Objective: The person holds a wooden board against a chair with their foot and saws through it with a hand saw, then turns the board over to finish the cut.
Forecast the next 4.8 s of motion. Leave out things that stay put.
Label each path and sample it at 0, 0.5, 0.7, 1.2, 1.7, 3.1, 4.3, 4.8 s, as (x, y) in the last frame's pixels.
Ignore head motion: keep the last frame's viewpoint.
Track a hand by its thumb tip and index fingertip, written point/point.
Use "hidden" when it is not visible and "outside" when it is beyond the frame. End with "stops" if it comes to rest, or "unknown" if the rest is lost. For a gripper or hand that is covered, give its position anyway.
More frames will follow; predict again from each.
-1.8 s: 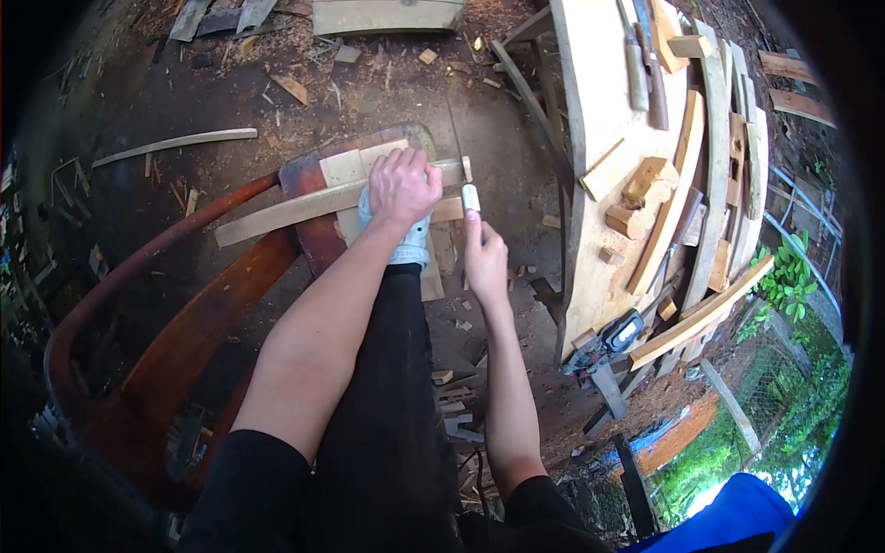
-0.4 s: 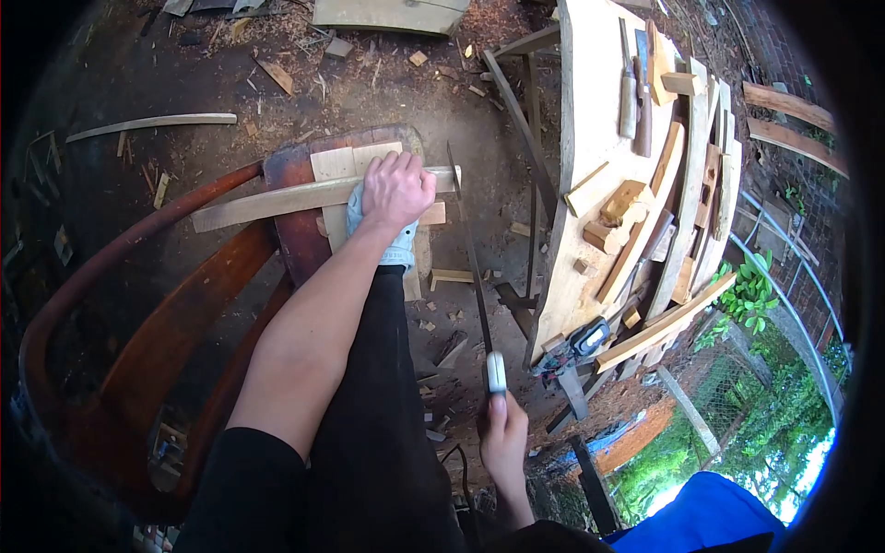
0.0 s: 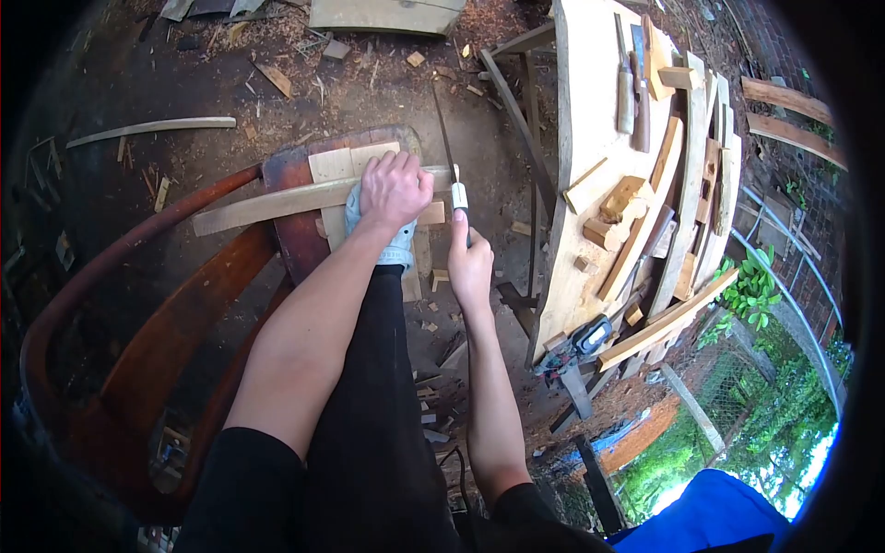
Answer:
hand saw with white and black handle: (456, 180) (493, 363) (479, 279) (456, 177) (481, 320) (457, 191) (480, 311) (457, 187)
right hand: (459, 213)/(456, 244) (495, 415)/(489, 432) (483, 330)/(480, 345) (458, 215)/(452, 248) (484, 367)/(478, 380) (457, 224)/(453, 253) (484, 356)/(478, 374) (458, 214)/(451, 247)

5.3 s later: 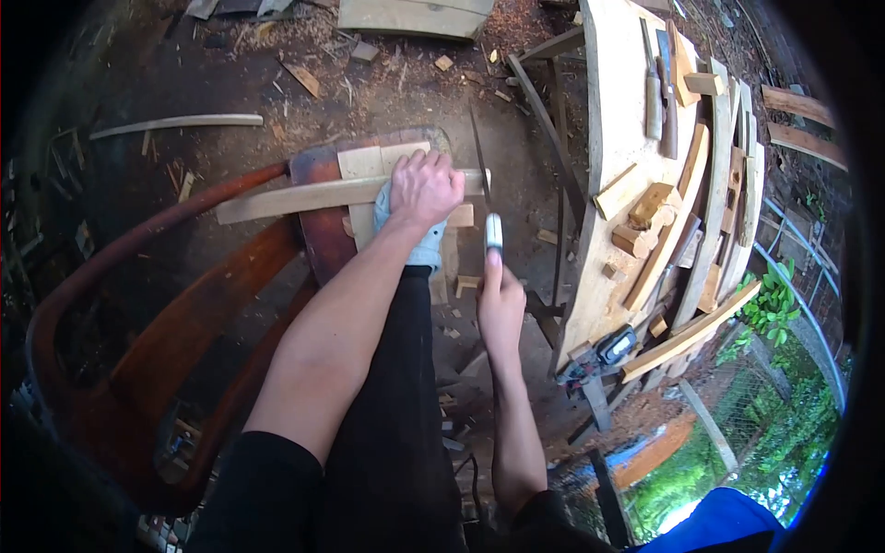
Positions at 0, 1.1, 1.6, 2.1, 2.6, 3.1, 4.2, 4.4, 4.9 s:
hand saw with white and black handle: (491, 214) (488, 190) (488, 189) (488, 194) (497, 305) (496, 334) (486, 271) (498, 293) (499, 220)
right hand: (494, 260)/(484, 288) (494, 219)/(482, 257) (494, 221)/(482, 256) (490, 221)/(475, 245) (496, 356)/(493, 359) (496, 387)/(497, 397) (487, 308)/(486, 319) (492, 366)/(500, 354) (501, 262)/(496, 277)

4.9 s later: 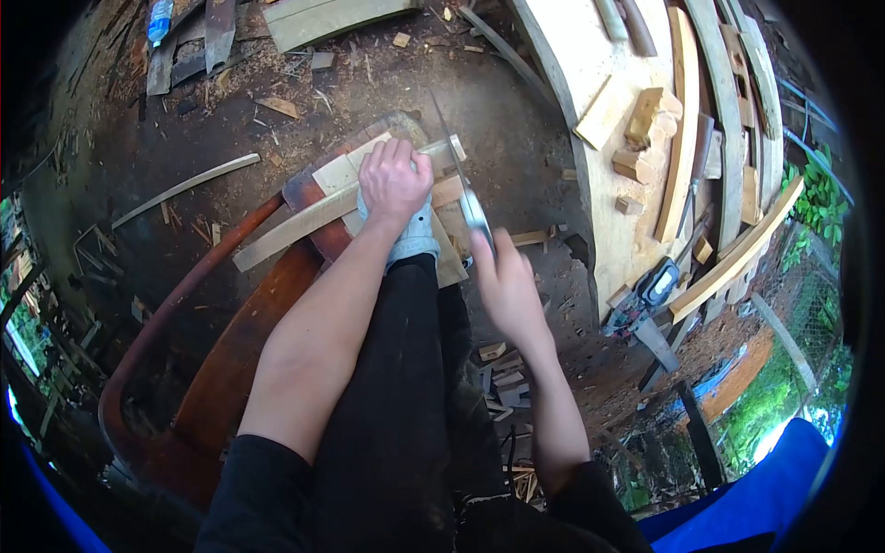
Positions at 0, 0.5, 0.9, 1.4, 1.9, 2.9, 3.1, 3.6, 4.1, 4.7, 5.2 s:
hand saw with white and black handle: (466, 191) (481, 245) (463, 180) (439, 163) (437, 149) (455, 176) (499, 298) (455, 159) (466, 335) (488, 215) (480, 253)
right hand: (476, 237)/(486, 249) (489, 310)/(497, 322) (483, 211)/(489, 249) (458, 178)/(462, 229) (449, 145)/(458, 196) (470, 203)/(468, 256) (523, 357)/(510, 394) (458, 182)/(468, 213) (464, 393)/(472, 395) (501, 261)/(514, 281) (490, 311)/(502, 323)

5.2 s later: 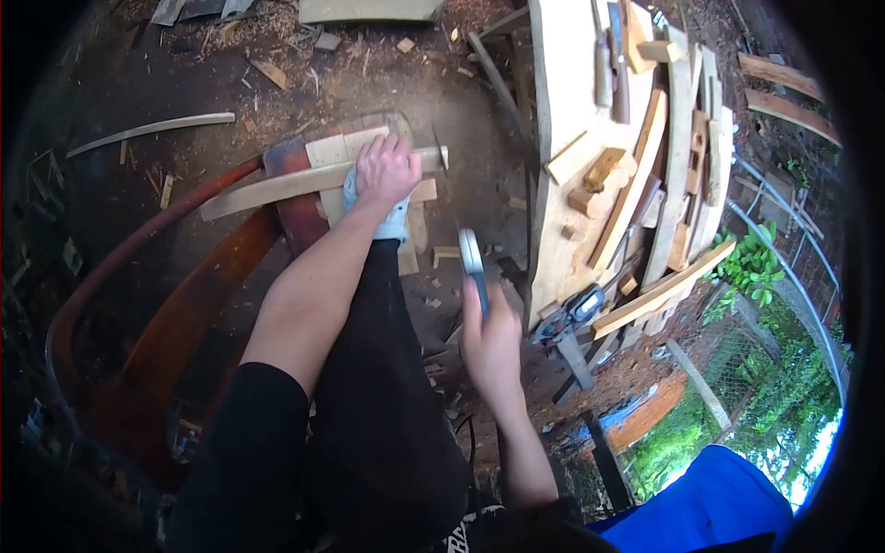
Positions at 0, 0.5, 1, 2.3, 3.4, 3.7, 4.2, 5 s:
hand saw with white and black handle: (466, 241) (441, 148) (489, 309) (452, 211) (458, 218) (479, 253) (445, 160) (442, 159)
right hand: (470, 287)/(472, 301) (440, 163)/(449, 188) (496, 372)/(496, 381) (462, 256)/(461, 281) (472, 263)/(463, 284) (497, 299)/(490, 320) (444, 179)/(447, 205) (441, 176)/(445, 202)

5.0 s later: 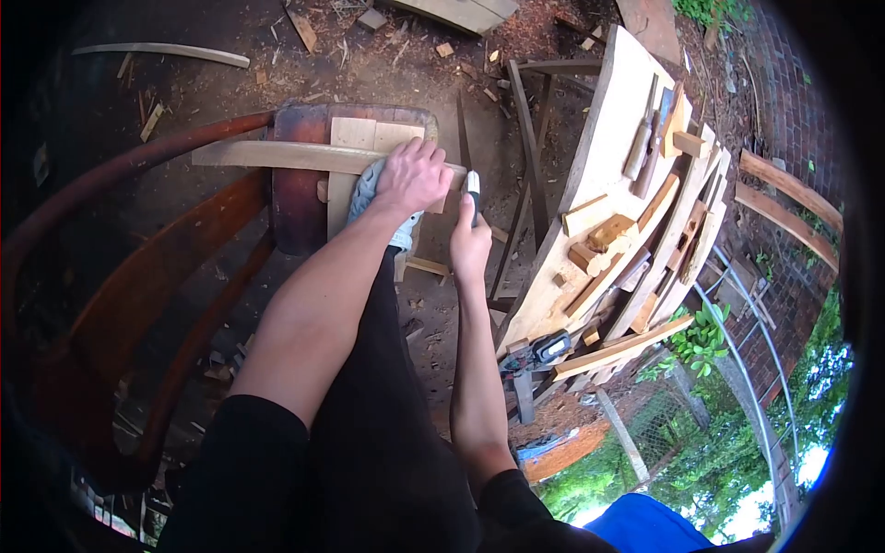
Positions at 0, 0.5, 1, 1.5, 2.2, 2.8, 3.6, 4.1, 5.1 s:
hand saw with white and black handle: (472, 180) (477, 278) (464, 308) (471, 172) (477, 213) (473, 192) (490, 275) (473, 193) (466, 201)
right hand: (468, 197)/(458, 222) (473, 323)/(460, 330) (457, 360)/(447, 365) (468, 189)/(458, 212) (473, 238)/(458, 253) (473, 218)/(456, 242) (490, 318)/(476, 331) (464, 224)/(451, 240) (459, 230)/(448, 243)

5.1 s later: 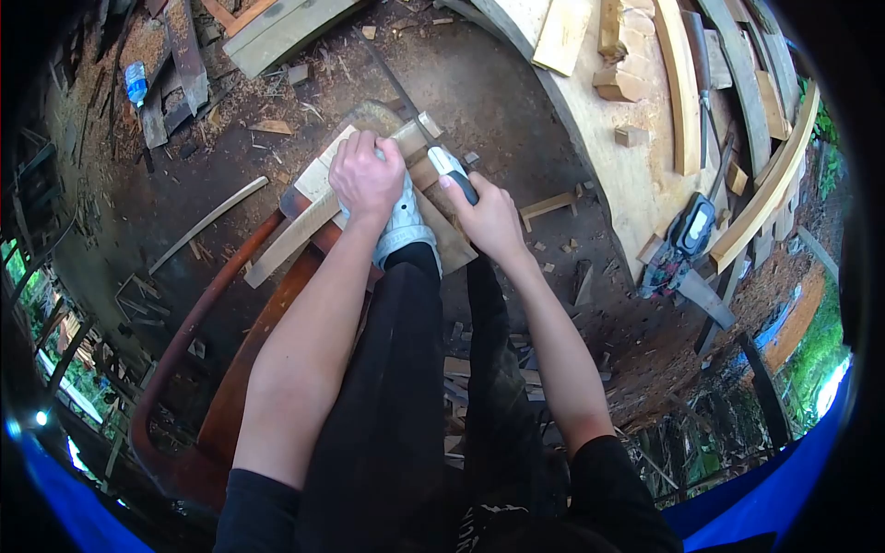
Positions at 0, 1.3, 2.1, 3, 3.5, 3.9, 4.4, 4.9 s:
hand saw with white and black handle: (433, 147) (439, 154) (533, 325) (447, 180) (490, 239) (467, 151) (499, 201) (492, 196)
left hand: (380, 140)/(376, 148) (368, 149)/(364, 155) (367, 143)/(366, 151) (368, 143)/(365, 147) (368, 143)/(366, 148) (370, 143)/(365, 150) (370, 143)/(365, 145) (355, 150)/(353, 153)
right hand: (444, 182)/(465, 195) (454, 185)/(470, 202) (540, 385)/(550, 399) (459, 222)/(476, 241) (501, 285)/(509, 296) (477, 185)/(479, 204) (513, 248)/(520, 269) (503, 249)/(511, 262)

